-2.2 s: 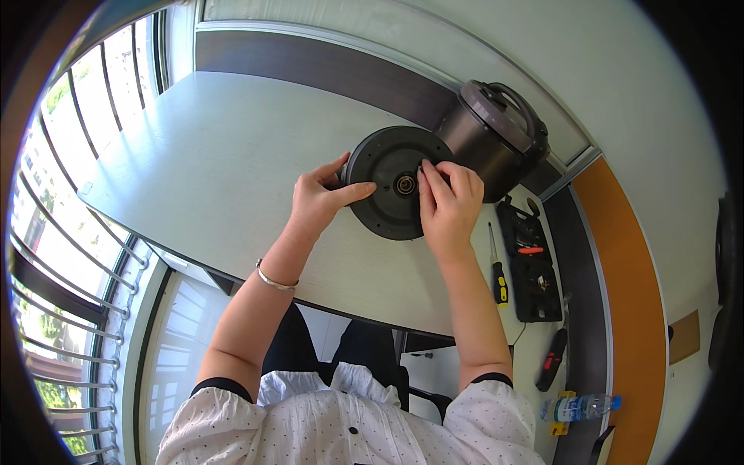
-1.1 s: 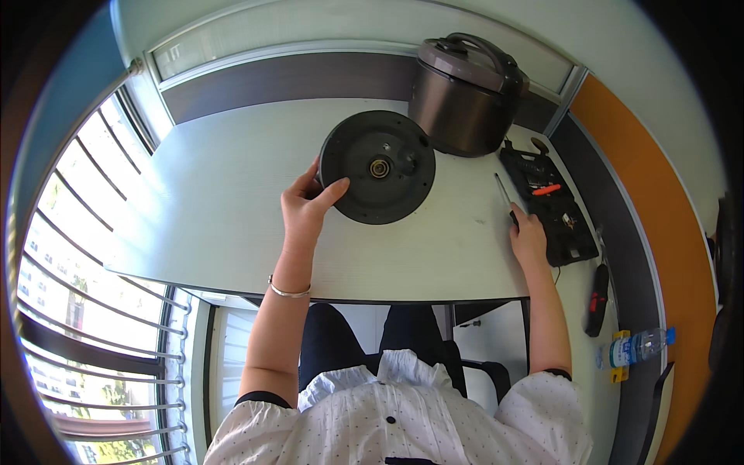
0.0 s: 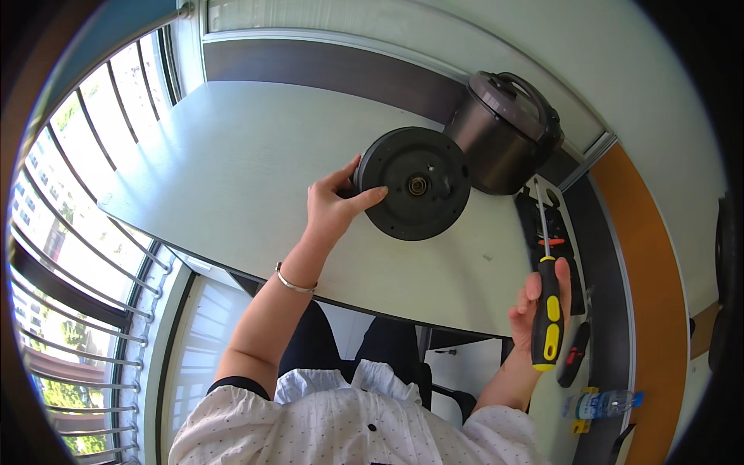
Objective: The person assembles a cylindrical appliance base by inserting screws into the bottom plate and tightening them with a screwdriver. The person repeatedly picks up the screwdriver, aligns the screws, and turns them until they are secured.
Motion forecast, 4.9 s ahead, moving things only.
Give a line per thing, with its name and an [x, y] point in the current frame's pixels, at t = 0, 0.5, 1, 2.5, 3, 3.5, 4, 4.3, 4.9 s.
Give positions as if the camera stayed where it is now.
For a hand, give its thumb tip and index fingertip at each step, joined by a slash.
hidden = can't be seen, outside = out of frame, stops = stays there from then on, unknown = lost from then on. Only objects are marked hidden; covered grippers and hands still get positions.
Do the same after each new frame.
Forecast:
black and yellow screwdriver: [548, 291] [565, 317] [509, 302] [494, 271] stops
left hand: [381, 192]/[360, 161] [403, 214]/[378, 171] [391, 202]/[367, 166] stops
right hand: [549, 327]/[559, 250] [575, 327]/[579, 299] [499, 301]/[513, 291] [474, 272]/[488, 249] [477, 273]/[489, 254] [475, 270]/[487, 252] [467, 262]/[484, 248] stops

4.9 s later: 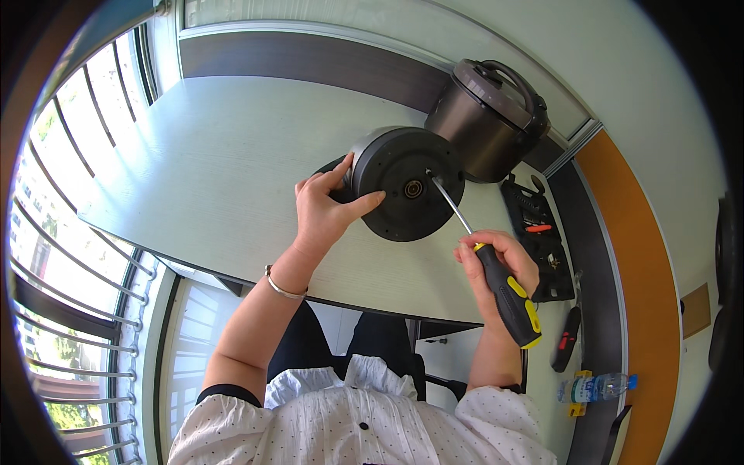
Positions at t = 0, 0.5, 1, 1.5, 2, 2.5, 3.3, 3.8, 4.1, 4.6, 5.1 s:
black and yellow screwdriver: [492, 267] [509, 255] [510, 251] [513, 247] [516, 251] [506, 252] [521, 241] [515, 247] [517, 245] [517, 242] [502, 256]
right hand: [459, 248]/[471, 241] [475, 232]/[486, 226] [475, 237]/[485, 225] [480, 230]/[492, 205] [474, 231]/[487, 219] [473, 227]/[485, 216] [484, 217]/[489, 216] [481, 224]/[476, 203] [484, 217]/[488, 200] [484, 224]/[484, 214] [463, 229]/[469, 214]

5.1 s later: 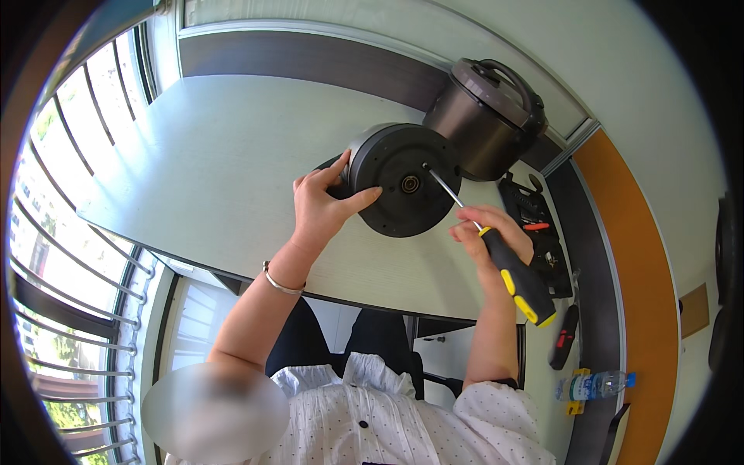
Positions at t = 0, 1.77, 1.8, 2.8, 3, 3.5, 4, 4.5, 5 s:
black and yellow screwdriver: [500, 252] [512, 238] [512, 238] [522, 226] [509, 243] [519, 240] [507, 246] [496, 253] [503, 252]
small silver screw: [425, 166] [432, 164] [433, 165] [440, 169] [435, 168] [439, 169] [437, 171] [446, 172] [446, 173]
right hand: [461, 225]/[467, 210] [481, 223]/[478, 209] [479, 221]/[477, 210] [490, 209]/[496, 195] [475, 213]/[486, 202] [487, 213]/[487, 209] [470, 211]/[479, 213] [461, 229]/[469, 232] [477, 214]/[468, 209]

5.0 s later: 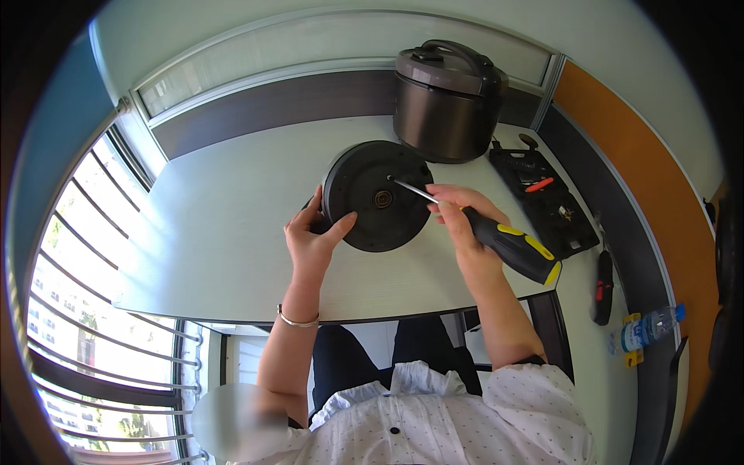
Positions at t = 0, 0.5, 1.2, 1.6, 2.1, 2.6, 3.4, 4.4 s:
black and yellow screwdriver: [486, 229] [502, 215] [490, 255] [472, 241] [470, 243] [466, 237] [444, 162] [489, 204]
left hand: [349, 216]/[323, 189] [352, 217]/[325, 189] [344, 211]/[317, 188] [345, 212]/[321, 188] [348, 212]/[321, 188] [350, 212]/[324, 188] [370, 205]/[341, 177] [359, 218]/[326, 186]
right hand: [446, 201]/[437, 199] [478, 181]/[470, 194] [442, 228]/[451, 229] [422, 218]/[431, 216] [423, 220]/[428, 218] [418, 229]/[423, 203] [452, 136]/[454, 148] [433, 168]/[440, 186]

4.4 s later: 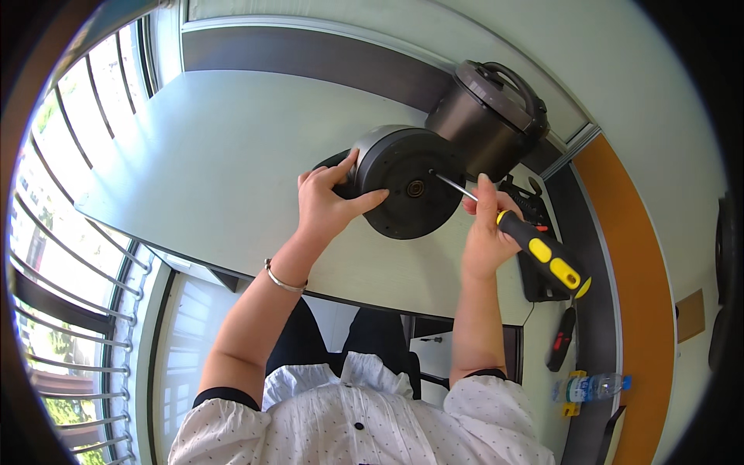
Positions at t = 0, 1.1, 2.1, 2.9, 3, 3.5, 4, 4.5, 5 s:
steel electric kettle with black base: [408, 183] [397, 176] [375, 167] [395, 172] stops
black and yellow screwdriver: [522, 234] [553, 272] [518, 267] [512, 256] stops
small silver screw: [431, 171] hidden hidden [423, 158] stops
left hand: [376, 197]/[353, 154] [361, 183]/[346, 153] [341, 172]/[331, 155] [362, 181]/[343, 150] stops
right hand: [479, 181]/[476, 198] [503, 237]/[506, 226] [487, 241]/[480, 233] [469, 248]/[467, 249] [470, 248]/[468, 249] [479, 247]/[475, 250] [477, 243]/[475, 243] [477, 249]/[477, 246] [476, 249]/[473, 247]

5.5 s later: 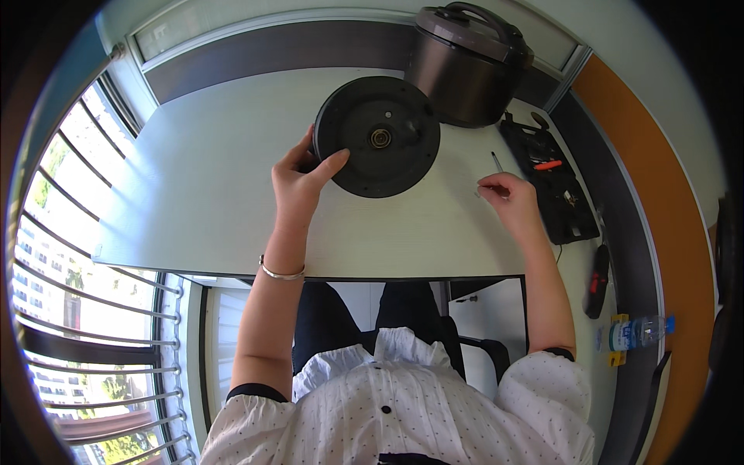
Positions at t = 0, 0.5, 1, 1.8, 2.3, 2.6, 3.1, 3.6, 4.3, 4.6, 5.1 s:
steel electric kettle with black base: [377, 137] [377, 136] [379, 138] [381, 139] [378, 138] [377, 137] [376, 137] [376, 136] [361, 135] [364, 134] [373, 134]
small silver screw: [478, 186] [406, 146] [406, 149] [405, 154] [404, 152] [403, 152] [402, 148] [401, 147] [395, 144] stops
left hand: [344, 154]/[317, 130] [346, 155]/[318, 131] [347, 156]/[319, 130] [350, 157]/[320, 130] [348, 156]/[319, 130] [349, 157]/[317, 130] [345, 155]/[315, 130] [342, 155]/[316, 131] [323, 151]/[307, 135] [332, 151]/[309, 130] [340, 152]/[312, 130]
right hand: [482, 191]/[480, 184] [411, 151]/[419, 148] [409, 156]/[412, 151] [408, 163]/[409, 154] [406, 171]/[405, 155] [407, 171]/[405, 154] [407, 164]/[406, 149] [404, 157]/[410, 154] [475, 176]/[473, 167] [525, 213]/[510, 203] [530, 210]/[521, 195]

